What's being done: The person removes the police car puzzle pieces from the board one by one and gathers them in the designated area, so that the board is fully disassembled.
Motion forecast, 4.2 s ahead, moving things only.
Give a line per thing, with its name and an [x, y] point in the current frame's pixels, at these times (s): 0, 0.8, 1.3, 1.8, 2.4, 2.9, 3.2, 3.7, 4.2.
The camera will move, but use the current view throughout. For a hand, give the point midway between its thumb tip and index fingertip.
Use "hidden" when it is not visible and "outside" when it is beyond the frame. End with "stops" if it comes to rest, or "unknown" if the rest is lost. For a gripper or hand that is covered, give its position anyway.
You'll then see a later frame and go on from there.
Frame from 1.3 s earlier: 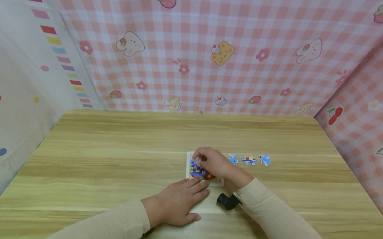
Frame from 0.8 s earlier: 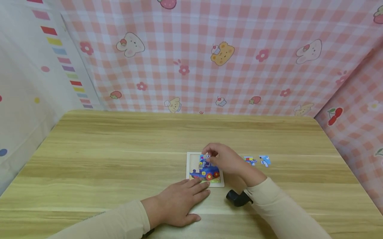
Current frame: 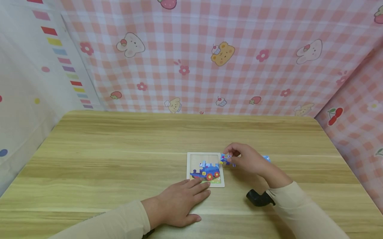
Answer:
blue puzzle piece with car front: [225, 159] [236, 170] [237, 171] stops
right hand: [223, 155] [233, 166] [233, 169] [232, 170] [232, 170] [231, 172] [231, 165] [219, 158] [207, 159]

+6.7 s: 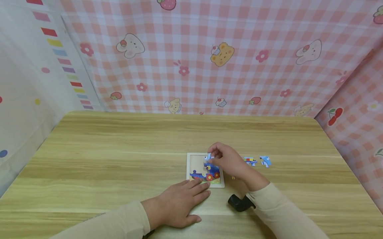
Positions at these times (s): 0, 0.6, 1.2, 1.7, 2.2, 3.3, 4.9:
blue puzzle piece with eye and headlight: [209, 162] [228, 157] [242, 163] [250, 170] [252, 174] stops
right hand: [207, 155] [225, 150] [238, 156] [245, 163] [246, 168] [248, 170] [234, 158]

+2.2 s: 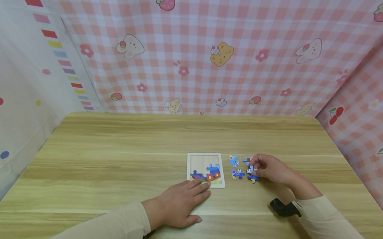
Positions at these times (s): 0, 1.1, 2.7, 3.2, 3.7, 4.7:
right hand: [246, 168] [248, 170] [234, 158] [222, 158] [213, 163] [210, 168]

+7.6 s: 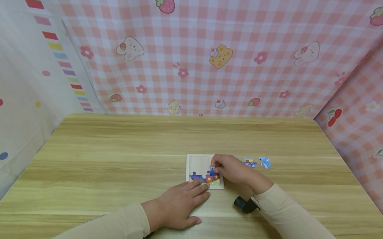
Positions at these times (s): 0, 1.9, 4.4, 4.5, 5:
blue puzzle piece with car rear: [212, 171] [246, 162] [269, 175] stops
right hand: [212, 167] [242, 157] [263, 172] stops

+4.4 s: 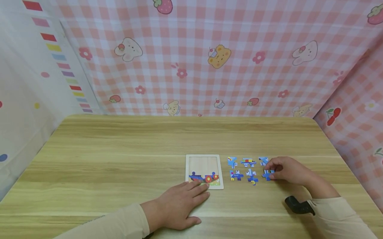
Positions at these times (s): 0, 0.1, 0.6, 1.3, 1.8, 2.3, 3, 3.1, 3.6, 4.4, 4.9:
right hand: [262, 172] [262, 172] [262, 172] [251, 161] [234, 161] [217, 162] [201, 167] [199, 168] [195, 172] stops

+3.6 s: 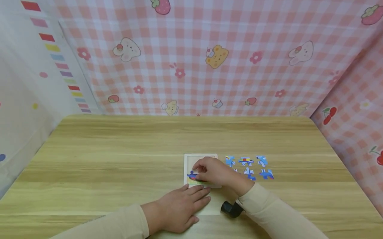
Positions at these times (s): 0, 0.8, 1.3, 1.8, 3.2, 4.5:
yellow and blue corner puzzle piece: [192, 177] [192, 177] [191, 177] [193, 177] [213, 169] [236, 187]
right hand: [194, 171] [192, 171] [192, 171] [192, 173] [213, 162] [232, 179]

